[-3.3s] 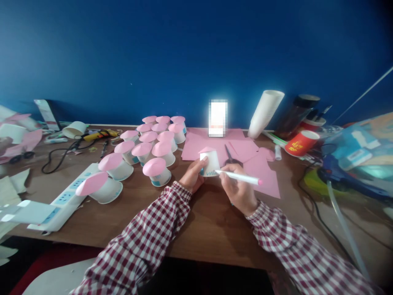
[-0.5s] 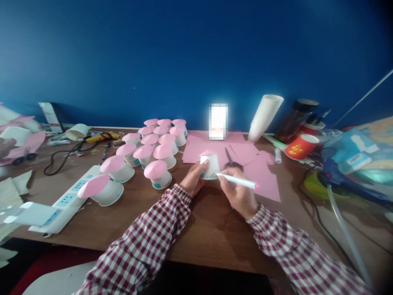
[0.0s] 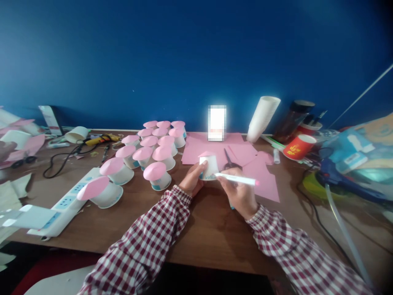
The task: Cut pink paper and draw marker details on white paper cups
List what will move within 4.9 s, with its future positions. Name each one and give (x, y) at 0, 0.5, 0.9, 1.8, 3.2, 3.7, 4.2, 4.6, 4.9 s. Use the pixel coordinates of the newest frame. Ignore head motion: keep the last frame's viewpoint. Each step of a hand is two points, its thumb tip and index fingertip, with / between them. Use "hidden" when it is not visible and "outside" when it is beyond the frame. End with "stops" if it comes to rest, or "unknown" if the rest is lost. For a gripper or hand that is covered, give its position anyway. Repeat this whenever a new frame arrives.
right hand: (220, 176)/(221, 176) (223, 174)/(222, 172) (222, 177)/(221, 176) (220, 177)/(219, 177) (216, 180)/(215, 179) (217, 179)/(213, 181) (224, 175)/(222, 172) (222, 178)/(219, 176) (220, 177)/(218, 176)

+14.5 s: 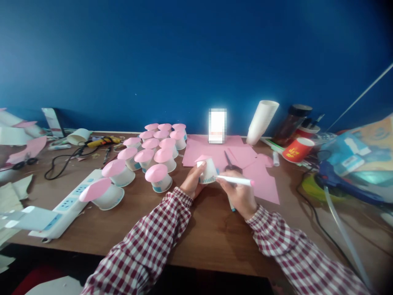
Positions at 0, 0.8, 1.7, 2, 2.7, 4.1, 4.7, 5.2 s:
white marker with pink end: (235, 179) (244, 177) (238, 178) (239, 179) (238, 178) (239, 174) (236, 179) (240, 173)
right hand: (219, 178)/(218, 177) (229, 173)/(225, 173) (223, 176)/(223, 176) (223, 175)/(223, 176) (222, 176)/(220, 176) (223, 173)/(221, 174) (220, 176)/(219, 176) (224, 172)/(223, 173)

